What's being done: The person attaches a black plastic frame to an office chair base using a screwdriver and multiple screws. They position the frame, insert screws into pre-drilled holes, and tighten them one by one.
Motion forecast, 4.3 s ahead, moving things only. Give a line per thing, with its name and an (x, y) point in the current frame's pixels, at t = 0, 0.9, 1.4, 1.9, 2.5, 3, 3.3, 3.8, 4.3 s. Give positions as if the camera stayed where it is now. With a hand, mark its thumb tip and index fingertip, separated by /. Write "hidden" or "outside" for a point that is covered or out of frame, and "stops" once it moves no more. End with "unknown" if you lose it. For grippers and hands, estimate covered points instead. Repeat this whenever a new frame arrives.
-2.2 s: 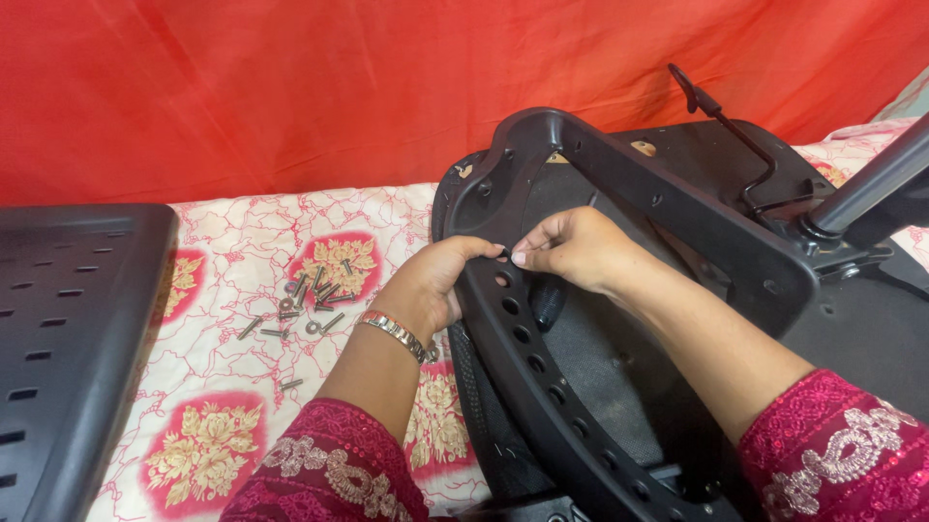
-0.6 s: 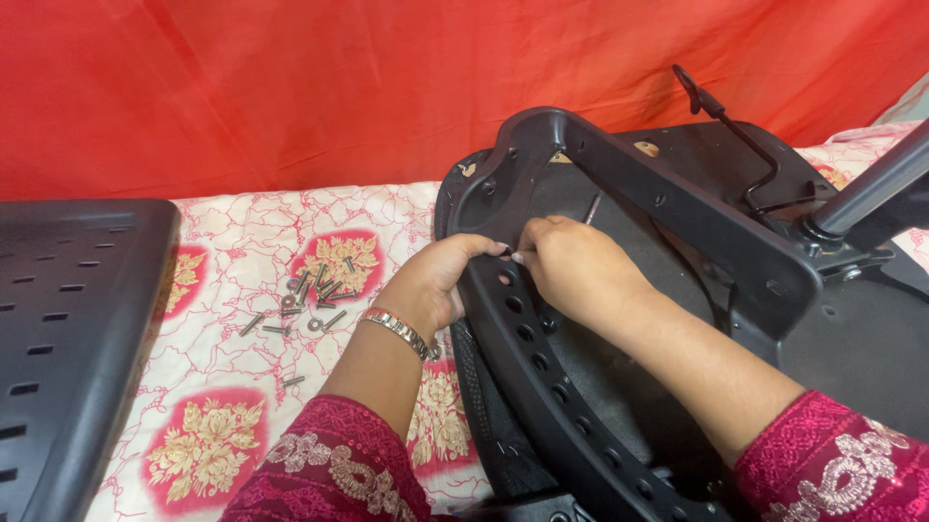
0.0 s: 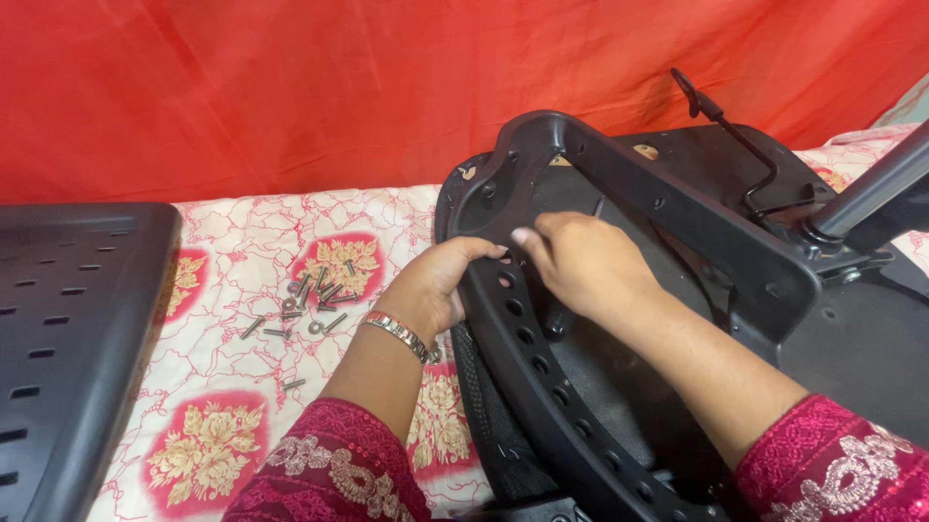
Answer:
black-handled screwdriver: (559, 307) (675, 168) (658, 182) (651, 181) (625, 156) (601, 146) (604, 148) (608, 146) (614, 155)
right hand: (526, 238)/(550, 248) (642, 157)/(629, 162) (644, 157)/(625, 162) (633, 162)/(614, 172) (577, 171)/(592, 156) (554, 162)/(571, 146) (545, 166)/(575, 134) (560, 173)/(573, 127) (558, 180)/(582, 129)

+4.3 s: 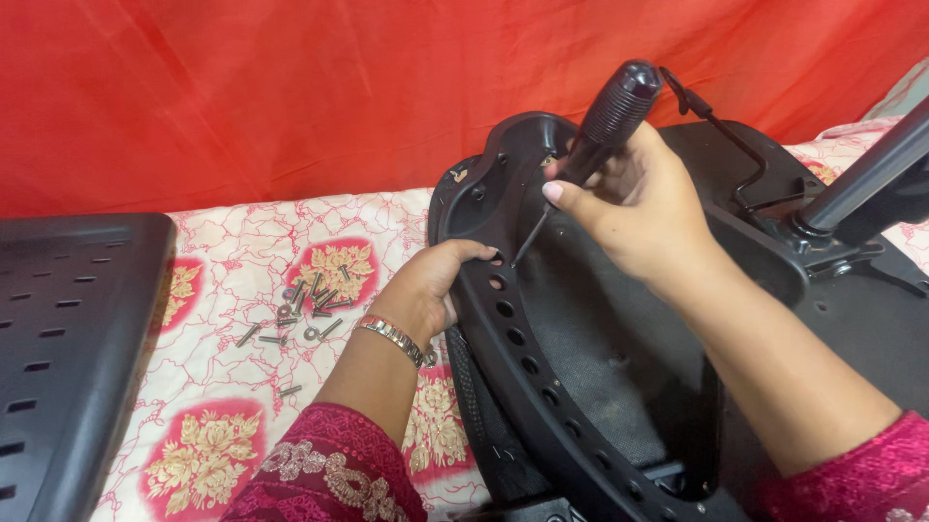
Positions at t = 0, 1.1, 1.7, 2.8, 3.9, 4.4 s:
black-handled screwdriver: (585, 158) (571, 140) (582, 149) (587, 151) (562, 264) (576, 287)
left hand: (489, 250)/(491, 252) (490, 251)/(493, 252) (488, 251)/(491, 254) (492, 250)/(494, 254) (464, 244)/(447, 267) (383, 305)/(379, 293)
right hand: (546, 183)/(569, 132) (539, 171)/(546, 132) (541, 174)/(568, 133) (540, 182)/(566, 147) (578, 277)/(550, 265) (587, 255)/(561, 251)

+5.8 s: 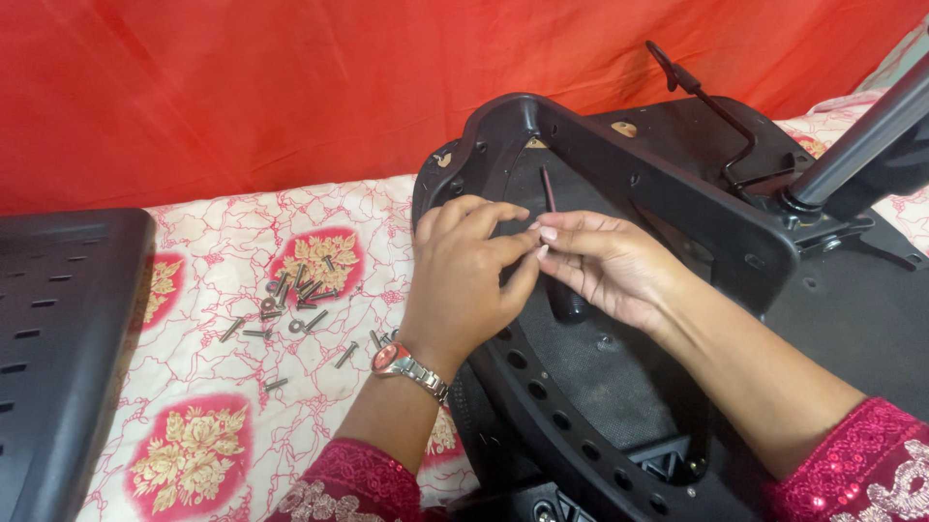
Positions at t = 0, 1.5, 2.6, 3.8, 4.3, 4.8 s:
black plastic frame with holes: (509, 345) (536, 351) stops
small metal screw: (539, 241) (505, 202) (494, 239) (492, 225) stops
left hand: (531, 257)/(533, 236) (467, 196)/(502, 222) (464, 201)/(494, 236) (464, 202)/(493, 233) (465, 202)/(490, 229) (465, 202)/(487, 229)
right hand: (556, 227)/(542, 223) (508, 202)/(510, 198) (508, 243)/(493, 237) (505, 229)/(504, 217) (492, 227)/(496, 210) (495, 227)/(515, 211)

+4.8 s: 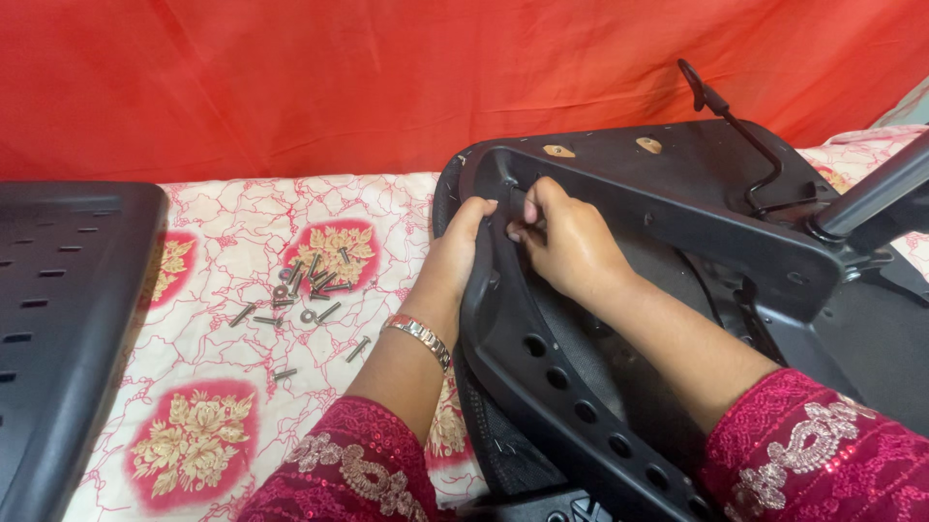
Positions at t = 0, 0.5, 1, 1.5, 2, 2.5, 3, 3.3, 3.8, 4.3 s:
black-handled screwdriver: (594, 318) (594, 318) (586, 269) (628, 254) (651, 164) (638, 136) (612, 140) (609, 140) (592, 133) (549, 120)
left hand: (490, 202)/(507, 230) (488, 198)/(512, 231) (488, 200)/(515, 236) (482, 201)/(510, 231) (483, 203)/(513, 247) (482, 201)/(509, 242) (484, 199)/(512, 240) (485, 199)/(510, 241) (486, 199)/(512, 245) (484, 200)/(511, 248)
right hand: (516, 229)/(538, 214) (526, 232)/(539, 212) (581, 318)/(615, 256) (640, 282)/(639, 254) (684, 122)/(660, 136) (619, 121)/(668, 91) (592, 127)/(640, 96) (587, 126)/(637, 87) (566, 132)/(611, 64) (530, 120)/(557, 59)

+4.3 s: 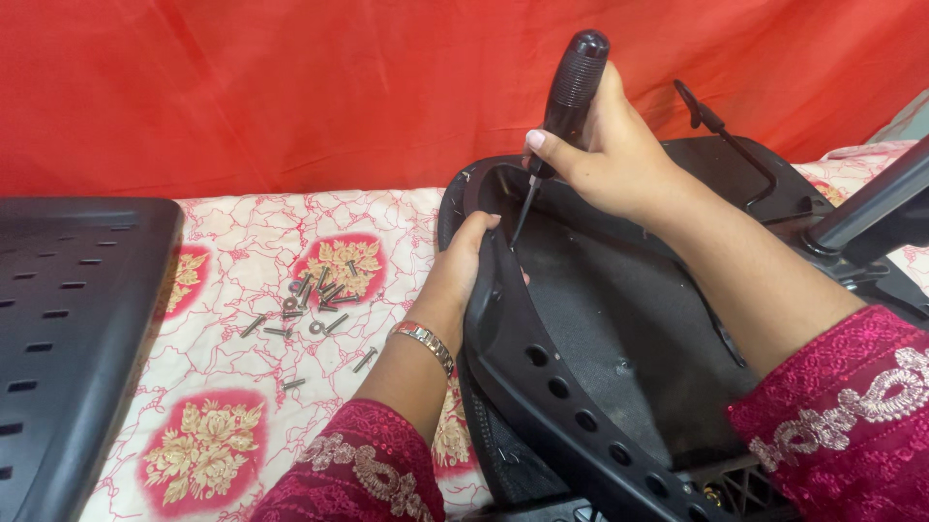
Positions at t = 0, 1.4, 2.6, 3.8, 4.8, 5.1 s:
right hand: (536, 137)/(562, 80) (522, 162)/(533, 111) (530, 160)/(554, 116) (529, 162)/(552, 116) (535, 173)/(566, 138) (529, 169)/(554, 117)

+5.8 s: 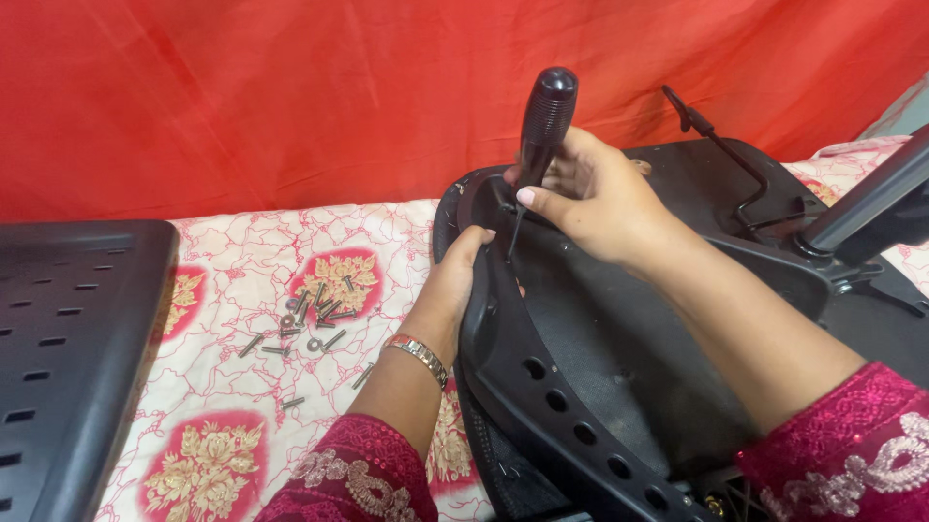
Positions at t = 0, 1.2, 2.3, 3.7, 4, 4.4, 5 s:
black-handled screwdriver: (533, 162) (580, 294) (566, 321) stops
black plastic frame with holes: (544, 384) (545, 382) (545, 382) (548, 396) (555, 412) stops
small metal screw: hidden hidden (495, 217) (537, 204) (505, 198) hidden hidden
left hand: (487, 230)/(513, 265) (389, 253)/(387, 271) (488, 223)/(486, 221) (480, 201)/(495, 202) (466, 188)/(499, 208) stops
right hand: (515, 193)/(514, 150) (610, 312)/(565, 289) (537, 239)/(533, 217) (547, 198)/(558, 184) (513, 196)/(527, 183) (509, 199)/(512, 189) (511, 204)/(511, 200)

